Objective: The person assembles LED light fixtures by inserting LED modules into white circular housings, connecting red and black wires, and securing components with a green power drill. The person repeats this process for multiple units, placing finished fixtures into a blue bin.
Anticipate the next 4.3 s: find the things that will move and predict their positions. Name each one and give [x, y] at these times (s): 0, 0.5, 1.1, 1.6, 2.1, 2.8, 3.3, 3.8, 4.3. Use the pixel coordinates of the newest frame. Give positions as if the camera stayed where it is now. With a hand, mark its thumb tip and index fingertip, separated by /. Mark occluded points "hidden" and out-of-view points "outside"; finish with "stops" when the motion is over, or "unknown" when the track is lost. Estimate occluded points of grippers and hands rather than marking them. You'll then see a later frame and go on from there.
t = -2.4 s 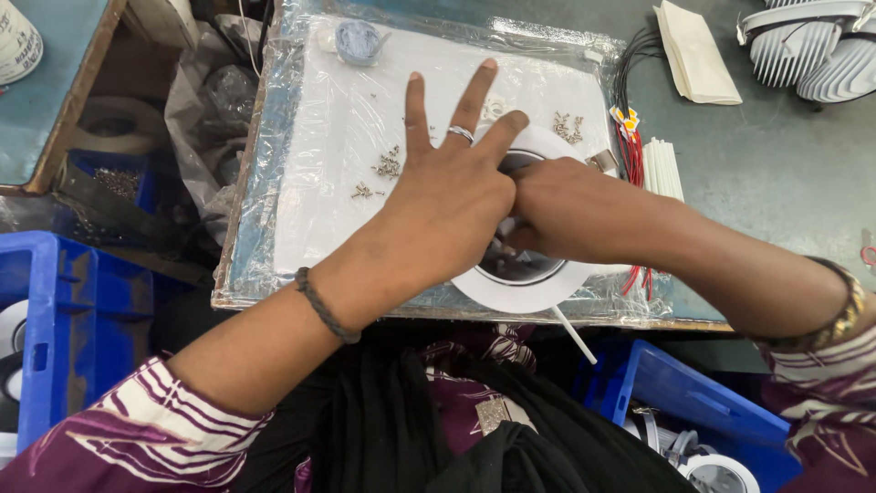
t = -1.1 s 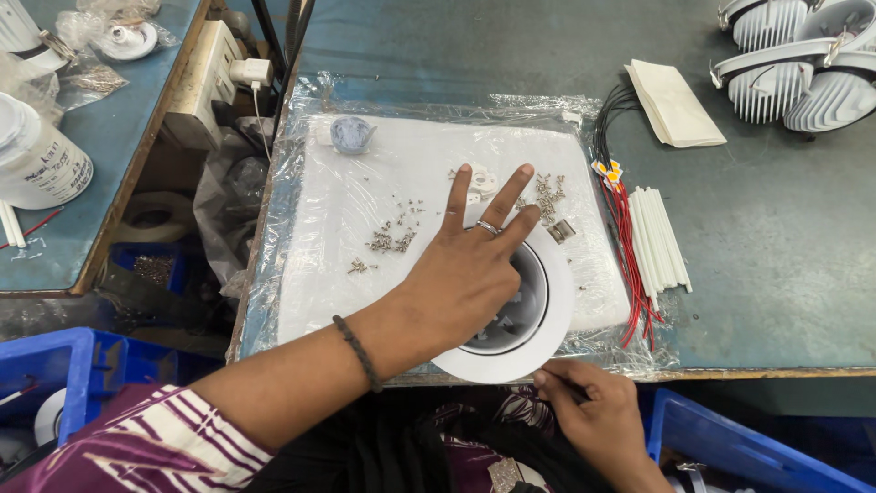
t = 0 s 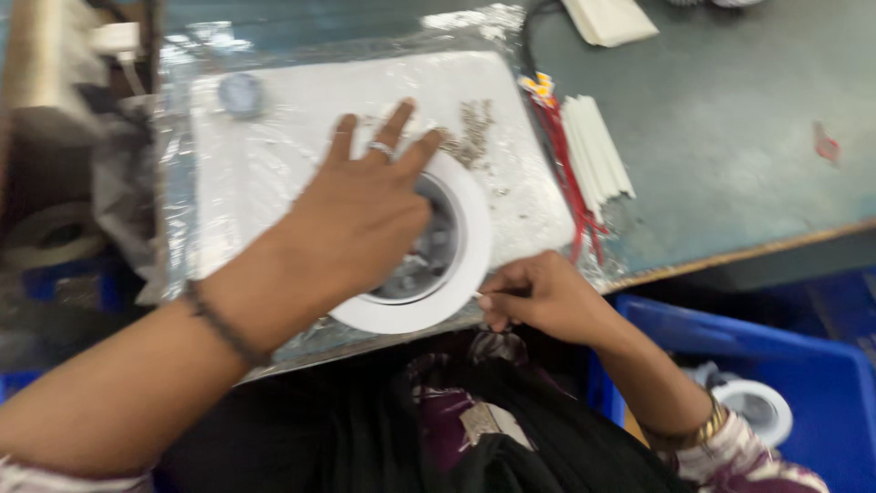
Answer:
white circular light housing: [400, 241] [392, 248] [399, 247] [406, 244] [412, 252] [419, 252] [402, 254] [407, 253] [409, 246]
white wire sleeve: [479, 294] hidden hidden [513, 319] [525, 317] [536, 310] [528, 314] [520, 323] [517, 328]
left hand: [386, 238]/[385, 235] [396, 238]/[388, 244] [397, 240]/[391, 236] [438, 291]/[445, 258] [517, 314]/[526, 308] [512, 297]/[529, 303] [506, 307]/[521, 312] [513, 321]/[525, 326] [429, 358]/[398, 275]
right hand: [486, 306]/[486, 311] [483, 304]/[477, 305] [484, 301]/[481, 305] [516, 300]/[502, 311] [577, 347]/[572, 351] [633, 340]/[646, 348] [627, 314]/[616, 299] [556, 349]/[549, 348] [549, 350]/[559, 358]

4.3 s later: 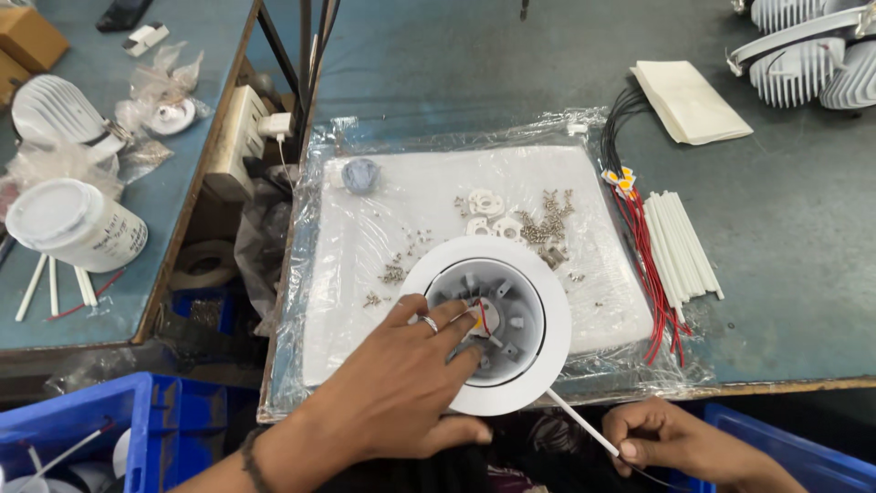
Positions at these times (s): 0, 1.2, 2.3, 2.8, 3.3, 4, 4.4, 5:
white circular light housing: [483, 325] [485, 302] [481, 324] [479, 329] [478, 332] [483, 321] [493, 317] [486, 304]
white wire sleeve: [583, 423] [594, 413] [578, 431] [577, 439] [577, 441] [578, 430] [592, 431] [595, 418]
left hand: [489, 438]/[469, 350] [527, 426]/[503, 323] [490, 456]/[487, 339] [460, 441]/[469, 366] [446, 424]/[470, 361] [559, 476]/[563, 474] [571, 401]/[583, 409] [573, 390]/[572, 400]
right hand: [617, 454]/[629, 465] [642, 449]/[645, 463] [623, 469]/[635, 479] [619, 479]/[633, 492] [619, 481]/outside [619, 469]/[619, 480] [634, 475]/[637, 483] [639, 468]/[659, 481]

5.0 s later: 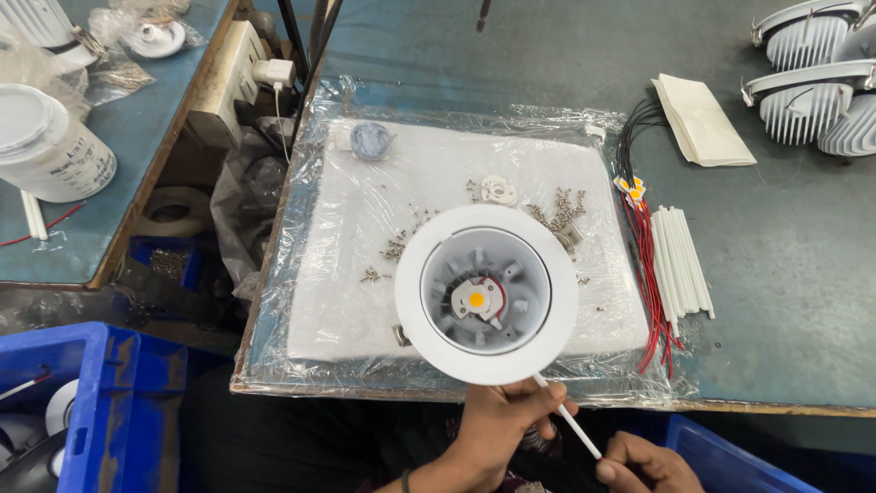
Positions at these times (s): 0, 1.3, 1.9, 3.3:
white circular light housing: [486, 294] [506, 313] [505, 313] [471, 306]
white wire sleeve: [569, 418] hidden hidden [564, 435]
left hand: [561, 390]/[558, 400] [473, 430]/[447, 372] [473, 431]/[447, 373] [487, 322]/[486, 322]
right hand: [600, 469]/[616, 482] [542, 386]/[550, 370] [534, 384]/[542, 370] [572, 457]/[576, 475]

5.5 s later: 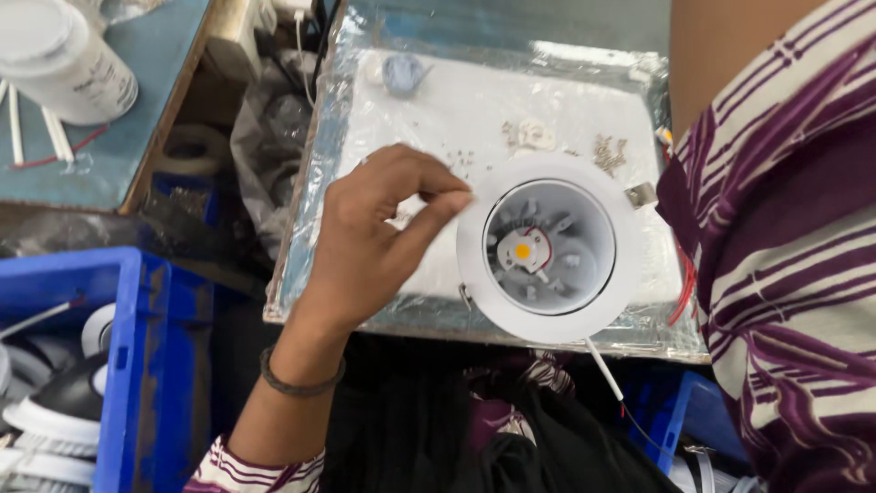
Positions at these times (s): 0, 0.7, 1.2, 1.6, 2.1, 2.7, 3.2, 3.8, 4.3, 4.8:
white circular light housing: [547, 248] [547, 248] [547, 248] [547, 248] [547, 248] [547, 248] [561, 268] [574, 264] [571, 246] [569, 233]
green power drill: hidden [799, 168] [786, 166] [823, 190] [762, 268] [761, 276] [748, 293] [757, 295] [714, 81] hidden
left hand: [460, 203]/[444, 201] [609, 271]/[575, 255] [598, 266]/[566, 253] [570, 279]/[555, 271] [585, 305]/[587, 307] [589, 307]/[593, 308] [596, 180]/[624, 170] [569, 191]/[629, 166] [486, 185]/[500, 133] [533, 312]/[480, 212]

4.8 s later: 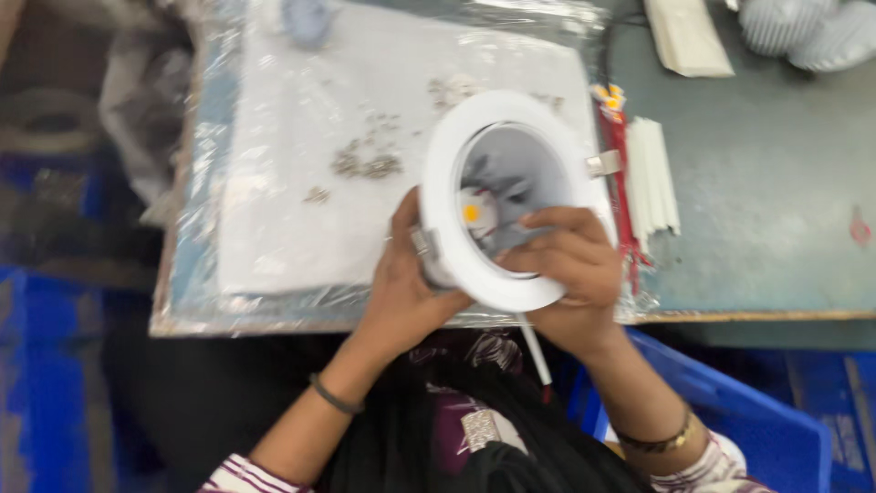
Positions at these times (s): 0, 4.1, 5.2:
white circular light housing: hidden [813, 361] [530, 217]
left hand: [477, 288]/[413, 183] [643, 356]/[631, 240] [426, 267]/[385, 150]
right hand: [495, 269]/[506, 257] [860, 429]/outside [592, 172]/[545, 117]

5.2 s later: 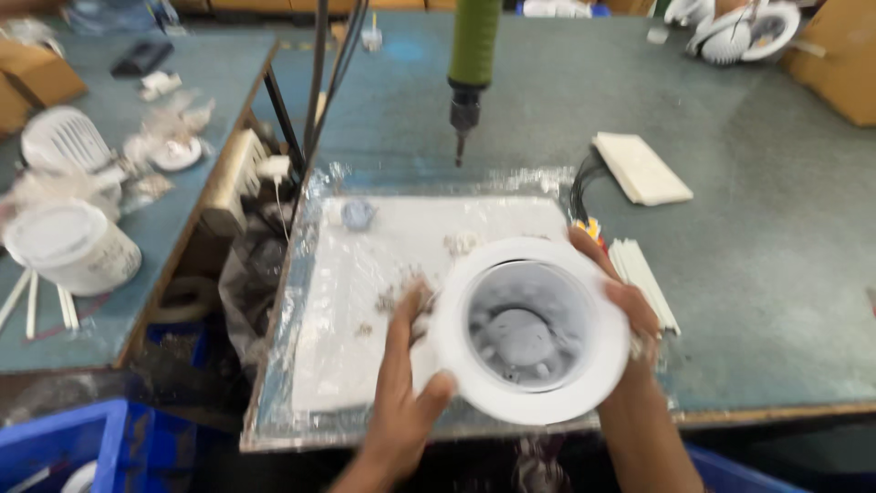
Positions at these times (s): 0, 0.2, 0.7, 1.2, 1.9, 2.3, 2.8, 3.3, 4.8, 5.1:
white circular light housing: [528, 329] [483, 316] [477, 309] [465, 317] [471, 317] [468, 319] [468, 325] [475, 322] stops
white wire sleeve: hidden hidden hidden hidden [565, 400] [560, 411] [567, 404] [557, 405] [578, 414] [578, 414]
left hand: [449, 374]/[418, 292] [440, 306]/[396, 252] [427, 314]/[416, 284] [450, 375]/[432, 328] [483, 389]/[483, 354] [489, 389]/[485, 359] [488, 395]/[487, 366] [502, 399]/[501, 364] [510, 259]/[505, 250] [528, 258]/[521, 251]
right hand: [573, 289]/[535, 253] [531, 254]/[489, 225] [488, 239]/[464, 224] [626, 229]/[637, 232] [538, 389]/[536, 378] [520, 389]/[525, 381] [512, 384]/[523, 377] [526, 388]/[535, 383] [599, 213]/[612, 190] [600, 224]/[613, 191]

